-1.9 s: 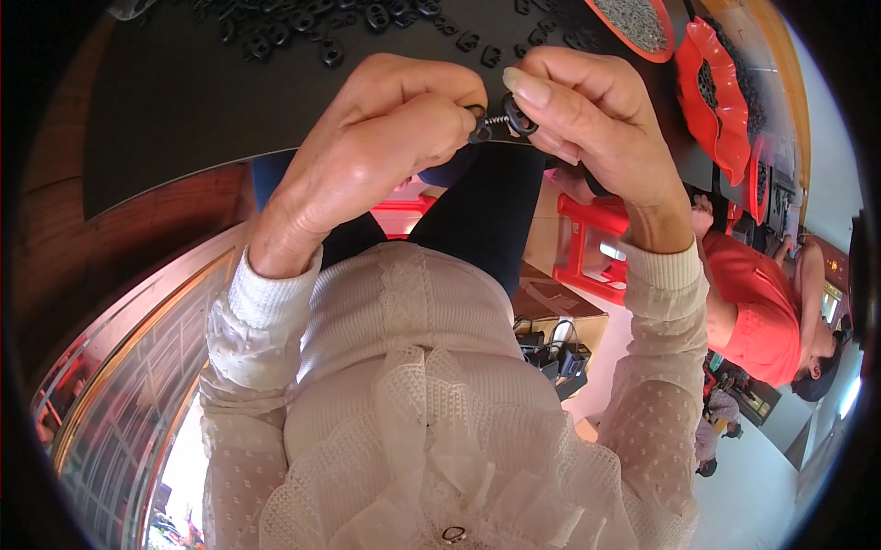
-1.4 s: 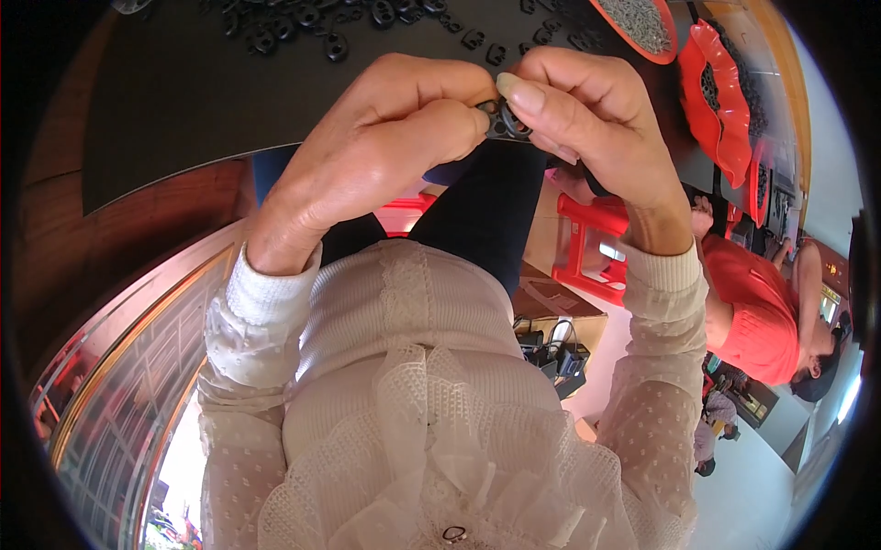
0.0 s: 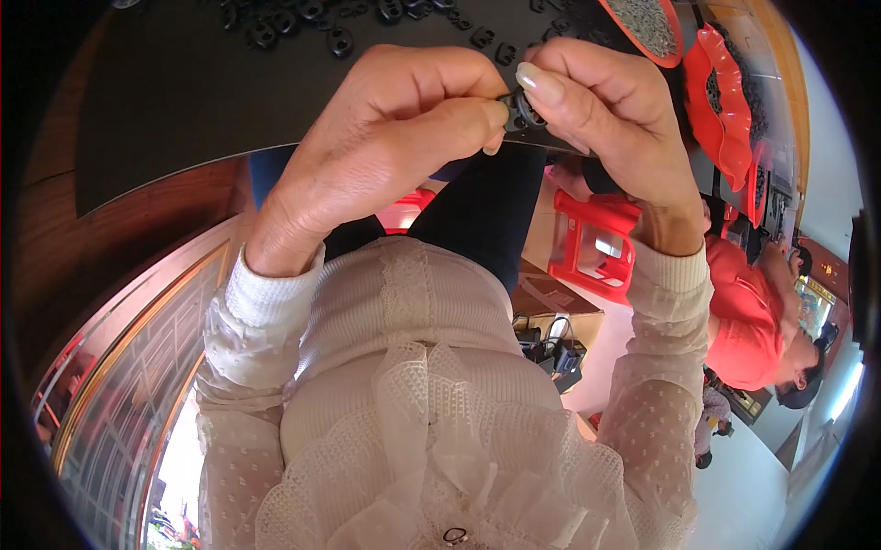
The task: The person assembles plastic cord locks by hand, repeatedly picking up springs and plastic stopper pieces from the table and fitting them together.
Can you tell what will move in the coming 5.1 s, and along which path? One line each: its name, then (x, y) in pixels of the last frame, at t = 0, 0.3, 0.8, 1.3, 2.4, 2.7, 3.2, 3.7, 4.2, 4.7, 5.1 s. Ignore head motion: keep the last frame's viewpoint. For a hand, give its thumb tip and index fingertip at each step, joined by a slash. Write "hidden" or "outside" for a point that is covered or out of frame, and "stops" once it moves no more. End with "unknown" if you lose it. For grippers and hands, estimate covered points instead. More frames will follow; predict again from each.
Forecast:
black oval cord lock housing: (529, 109) (525, 109) (522, 88) (517, 118) (518, 110) (517, 114) (516, 132) (510, 133) (509, 141) stops
left hand: (498, 109)/(489, 135) (504, 117)/(490, 144) (489, 103)/(496, 120) (502, 82)/(488, 134) (482, 101)/(475, 130) (479, 106)/(468, 133) (485, 111)/(476, 139) (483, 114)/(476, 142) (493, 120)/(451, 152) (487, 130)/(457, 143) (481, 125)/(455, 139)
right hand: (530, 82)/(544, 119) (527, 86)/(539, 118) (487, 131)/(521, 68) (498, 143)/(516, 85) (497, 136)/(529, 148) (492, 145)/(526, 148) (492, 159)/(518, 106) (488, 179)/(522, 119) (485, 176)/(520, 126) (480, 173)/(523, 133) (479, 179)/(526, 129)

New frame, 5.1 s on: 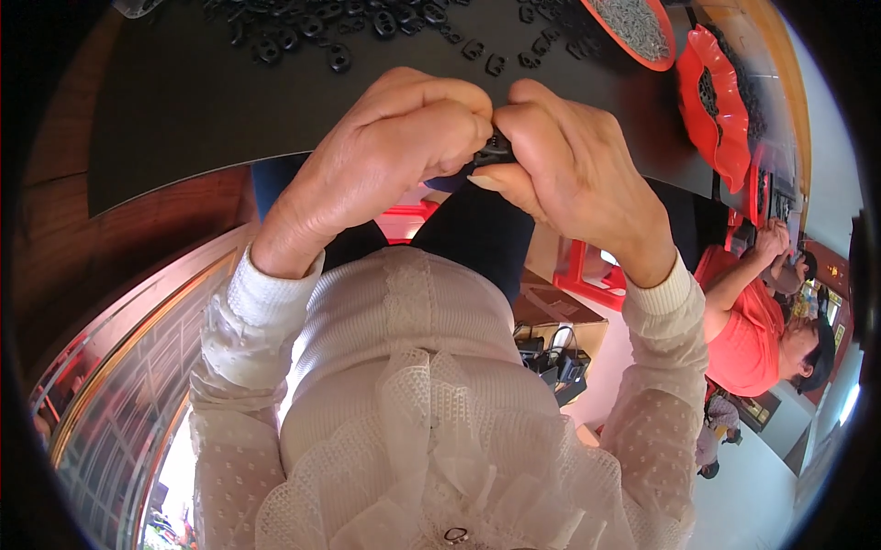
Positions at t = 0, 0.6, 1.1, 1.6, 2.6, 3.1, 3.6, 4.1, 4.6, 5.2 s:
black oval cord lock housing: (494, 148) (499, 133) (495, 140) (496, 141) (728, 126) hidden hidden hidden hidden hidden
right hand: (470, 186)/(514, 136) (465, 163)/(511, 129) (482, 192)/(516, 128) (480, 166)/(504, 135) (738, 125)/(721, 123) (656, 433)/(588, 333) outside/(476, 456) outside (530, 38)/(497, 0) (497, 11)/outside

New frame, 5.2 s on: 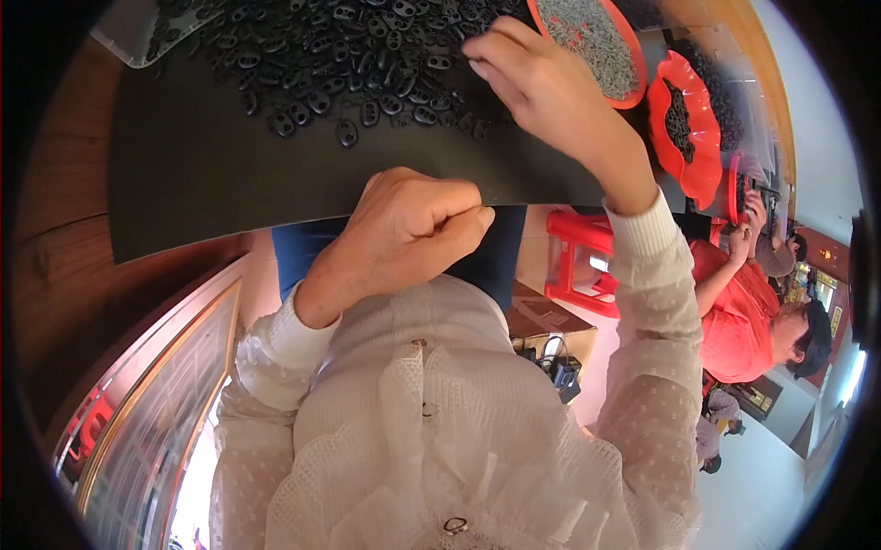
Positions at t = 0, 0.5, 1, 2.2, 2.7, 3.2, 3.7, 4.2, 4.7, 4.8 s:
black cord lock plunger: hidden hidden hidden (480, 104) (481, 149) (469, 173) (470, 169) (471, 165) (465, 171) (464, 171)
left hand: (475, 213)/(434, 227) (478, 218)/(433, 227) (479, 215)/(434, 224) (474, 191)/(450, 215) (469, 147)/(462, 183) (460, 150)/(446, 194) (450, 123)/(432, 202) (461, 184)/(442, 207) stops
right hand: (484, 75)/(480, 56) (495, 150)/(493, 133) (499, 149)/(504, 133) (496, 123)/(503, 113) (501, 166)/(502, 160) (475, 194)/(497, 183) (452, 183)/(483, 171) (476, 162)/(500, 169) (479, 174)/(493, 167) (482, 172)/(494, 164)

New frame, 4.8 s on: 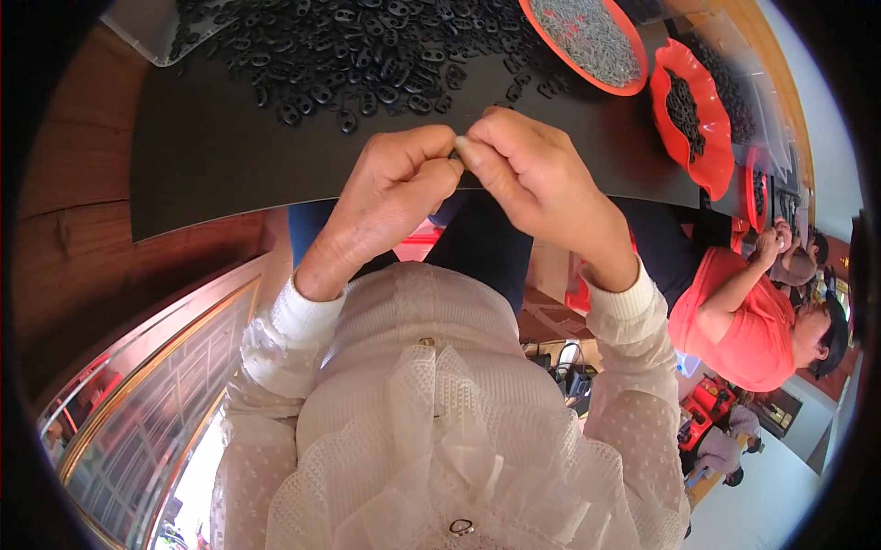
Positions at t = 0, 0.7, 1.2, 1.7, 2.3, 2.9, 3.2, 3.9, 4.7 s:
left hand: (450, 169)/(435, 185) (447, 168)/(438, 190) (447, 163)/(441, 184) (452, 162)/(445, 180) (453, 169)/(433, 181) (451, 171)/(431, 184) (451, 172)/(433, 185) (455, 165)/(445, 183) (455, 160)/(453, 184)
right hand: (471, 151)/(484, 145) (449, 78)/(452, 67) (460, 153)/(480, 143) (479, 156)/(495, 139) (577, 24)/(581, 18) (597, 38)/(595, 38) (584, 37)/(586, 36) (598, 33)/(602, 37) (479, 137)/(490, 143)

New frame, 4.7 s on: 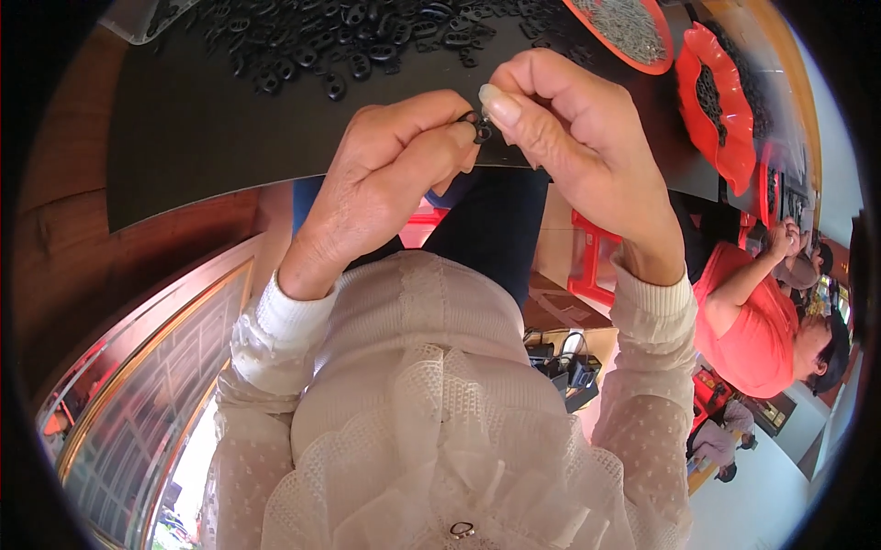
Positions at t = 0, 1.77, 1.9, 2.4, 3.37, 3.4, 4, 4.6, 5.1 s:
black cord lock plunger: (475, 128) (480, 146) (478, 145) (487, 149) (481, 148) (482, 149) (485, 148) (476, 136) (470, 132)
small metal spring: (485, 113) hidden hidden (496, 145) (497, 143) (498, 142) (502, 141) (493, 125) (487, 123)
left hand: (460, 132)/(457, 160) (467, 153)/(455, 174) (466, 153)/(445, 174) (471, 154)/(447, 173) (457, 155)/(445, 178) (458, 155)/(446, 178) (464, 154)/(455, 179) (464, 141)/(474, 162) (455, 131)/(438, 169)
right hand: (491, 103)/(503, 112) (495, 137)/(506, 128) (486, 132)/(503, 128) (497, 135)/(515, 145) (476, 28)/(478, 21) (474, 29)/(478, 22) (470, 28)/(464, 18) (474, 109)/(470, 121) (521, 89)/(518, 126)

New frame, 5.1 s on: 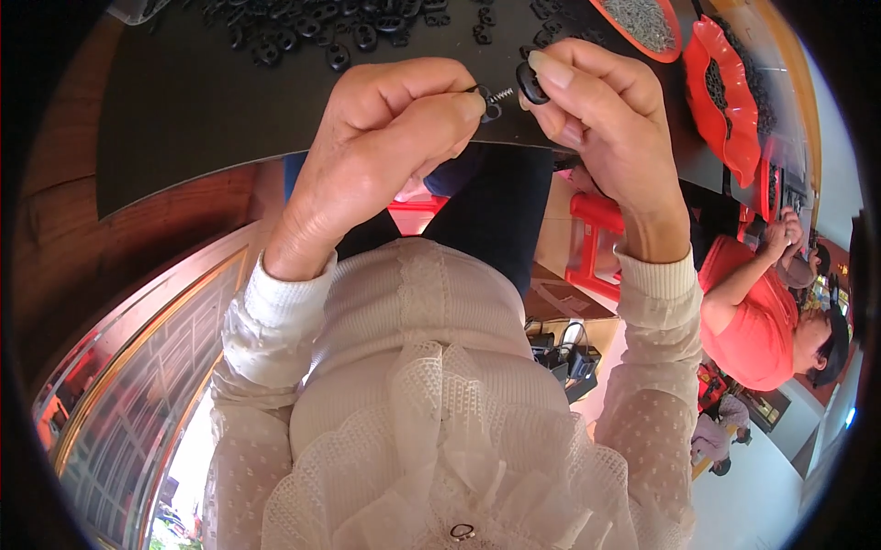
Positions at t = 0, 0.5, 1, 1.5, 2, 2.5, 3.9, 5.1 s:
black cord lock plunger: (485, 104) (483, 124) (491, 122) (491, 121) (481, 109) hidden hidden hidden
small metal spring: (502, 95) (500, 116) hidden hidden hidden hidden hidden hidden
black oval cord lock housing: (531, 81) (522, 112) (512, 116) (508, 115) (494, 99) (498, 92) (506, 135) (509, 141)
left hand: (468, 103)/(450, 142) (458, 122)/(428, 152) (475, 128)/(449, 149) (479, 129)/(449, 156) (468, 115)/(455, 148) (469, 94)/(476, 133) (490, 110)/(472, 146) (486, 136)/(465, 158)
right hand: (539, 62)/(533, 101) (530, 89)/(532, 130) (512, 99)/(519, 131) (507, 98)/(516, 125) (499, 99)/(494, 96) (477, 129)/(497, 74) (485, 163)/(515, 108) (492, 167)/(507, 177)

